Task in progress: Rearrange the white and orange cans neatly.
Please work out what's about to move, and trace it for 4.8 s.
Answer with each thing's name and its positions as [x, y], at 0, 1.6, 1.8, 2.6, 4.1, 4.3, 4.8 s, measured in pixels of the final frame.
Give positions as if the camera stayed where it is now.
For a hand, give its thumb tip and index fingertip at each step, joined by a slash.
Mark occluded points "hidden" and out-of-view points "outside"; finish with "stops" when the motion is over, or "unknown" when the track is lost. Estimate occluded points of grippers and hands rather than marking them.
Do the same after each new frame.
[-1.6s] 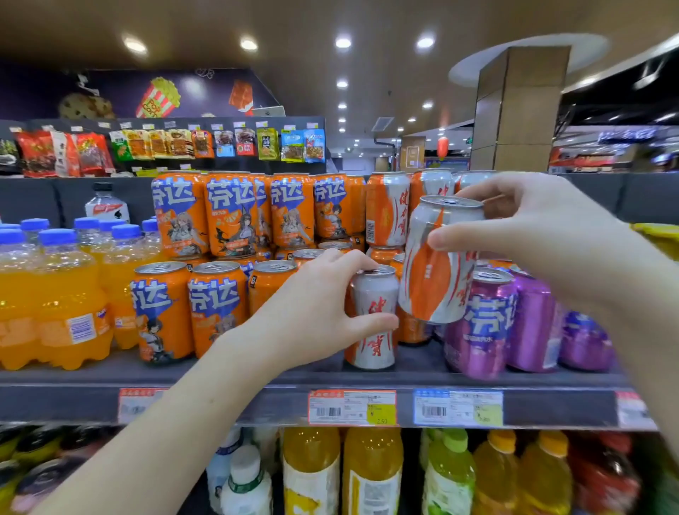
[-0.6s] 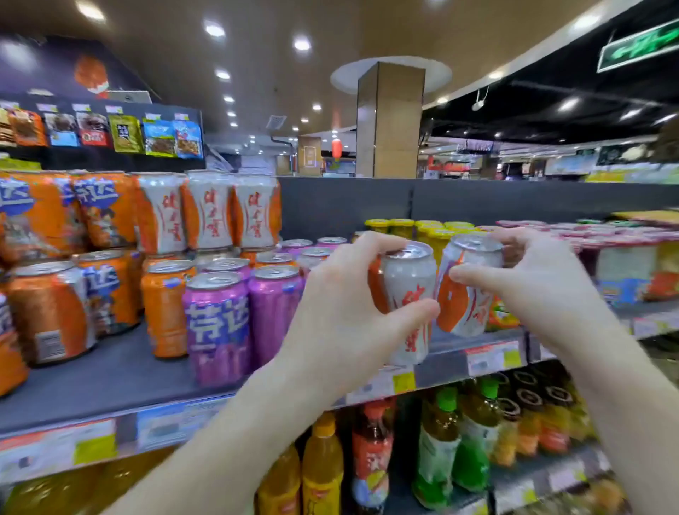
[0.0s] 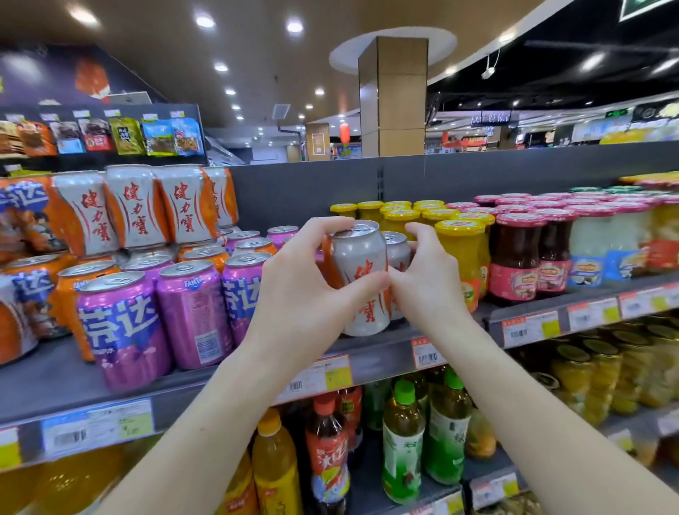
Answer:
white and orange Jianlibao can: [395, 274] [327, 242] [327, 242] hidden hidden hidden hidden
orange Fanta can: [85, 304] [85, 304] [85, 304] outside outside outside outside
left hand: [390, 274]/[359, 218] [110, 242]/[111, 224] [59, 265]/[61, 240] [17, 315]/[21, 275] outside outside outside

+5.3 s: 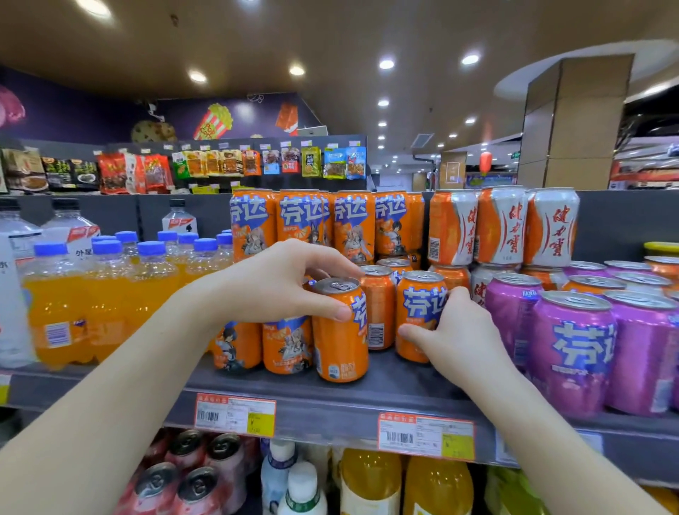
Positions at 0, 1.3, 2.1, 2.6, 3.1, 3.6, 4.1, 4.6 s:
orange Fanta can: [421, 316] [395, 309] stops
orange Fanta can: [341, 330] [331, 339] [330, 338] [347, 318] [349, 310] [390, 308] stops
white and orange Jianlibao can: [378, 306] [378, 306] [383, 230] [441, 329] [433, 340] [473, 322] outside [647, 220]
left hand: [356, 310]/[370, 271] [345, 318]/[347, 254] [348, 330]/[347, 287] [365, 307]/[355, 275] [354, 296]/[353, 262] [434, 295]/[443, 254] [645, 363]/[570, 283] [640, 350]/[571, 278]
right hand: [397, 324]/[439, 303] [341, 282]/[362, 259] [375, 217]/[396, 195] [427, 310]/[447, 282] [418, 321]/[444, 278] [445, 320]/[476, 262] outside [609, 217]/[632, 177]

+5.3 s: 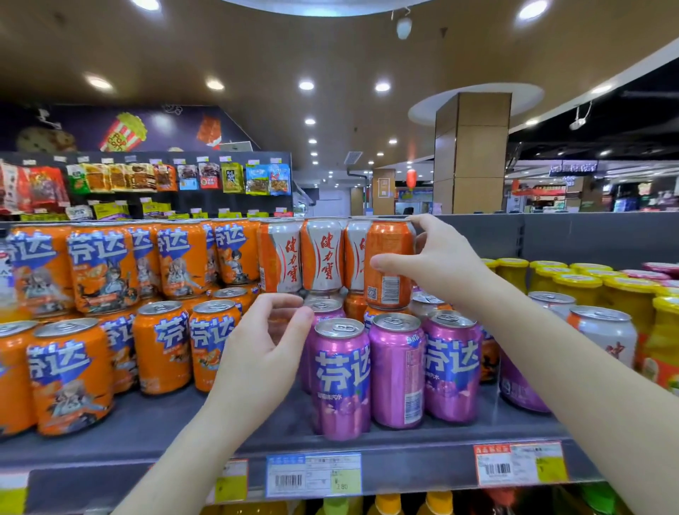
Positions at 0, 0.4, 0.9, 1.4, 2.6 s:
white and orange Jianlibao can: [388, 263] [456, 233] [456, 245] [440, 260] [442, 257]
orange Fanta can: [488, 348] [488, 348] [488, 348] [488, 348] [505, 240]
left hand: [310, 309]/[308, 301] [321, 298]/[325, 287] [371, 284]/[377, 282] [341, 291]/[346, 286] [359, 289]/[366, 269]
right hand: [372, 258]/[393, 224] [437, 228]/[464, 197] [432, 240]/[457, 211] [415, 255]/[438, 220] [478, 234]/[509, 197]

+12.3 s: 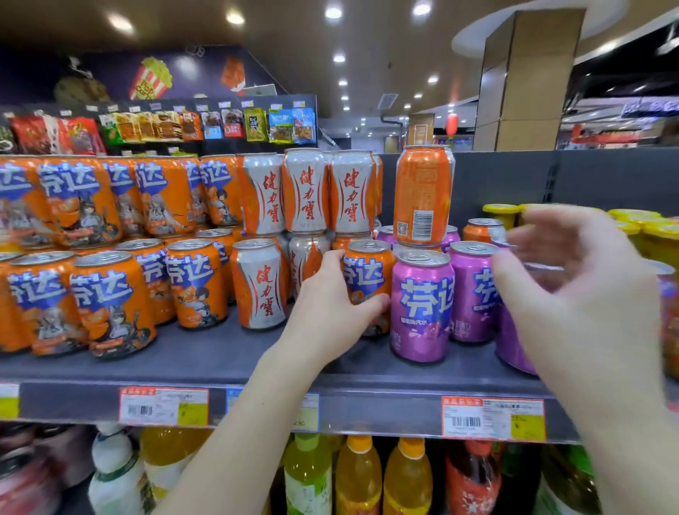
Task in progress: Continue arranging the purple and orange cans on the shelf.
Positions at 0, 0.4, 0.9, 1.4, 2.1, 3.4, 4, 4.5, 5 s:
white and orange Jianlibao can: [423, 196] [419, 194] [317, 212] [296, 297] [298, 286] hidden [290, 276] stops
orange Fanta can: [368, 287] [330, 291] [222, 287] [172, 300] [176, 301] [295, 296] [386, 308] [406, 310] [379, 299]
purple Fanta can: [421, 305] [421, 305] [421, 305] [421, 305] [421, 305] [453, 271] [633, 195] [655, 200] [653, 201]
left hand: [391, 296]/[355, 249] [355, 298]/[319, 248] [257, 301]/[209, 249] [202, 319]/[156, 256] [206, 323]/[164, 259] [322, 319]/[283, 252] [419, 324]/[373, 260] [437, 323]/[390, 263] [411, 311]/[363, 251]
right hand: [496, 251]/[520, 210] [383, 203]/[434, 180] [306, 244]/[321, 196] [295, 318]/[309, 257] [296, 298]/[317, 264] [412, 258]/[479, 215] [586, 183]/[660, 139] [607, 186]/[671, 150] [606, 196]/outside

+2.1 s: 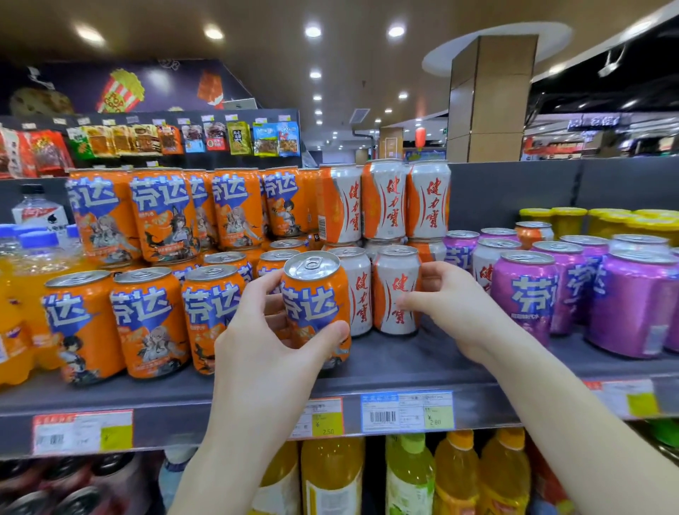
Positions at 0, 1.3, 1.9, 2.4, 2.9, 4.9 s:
white and orange Jianlibao can: [397, 290] hidden [385, 281] stops
orange Fanta can: [315, 309] [429, 297] [511, 303] [528, 304] [498, 296] [458, 304]
purple Fanta can: [523, 297] [588, 264] outside outside outside outside
left hand: [350, 329]/[296, 268] [461, 317]/[410, 256] [550, 316]/[489, 260] [558, 314]/[507, 262] [534, 304]/[472, 252] unknown
right hand: [395, 302]/[404, 268] [548, 255]/[596, 214] [678, 185]/outside outside outside [469, 302]/[467, 273]

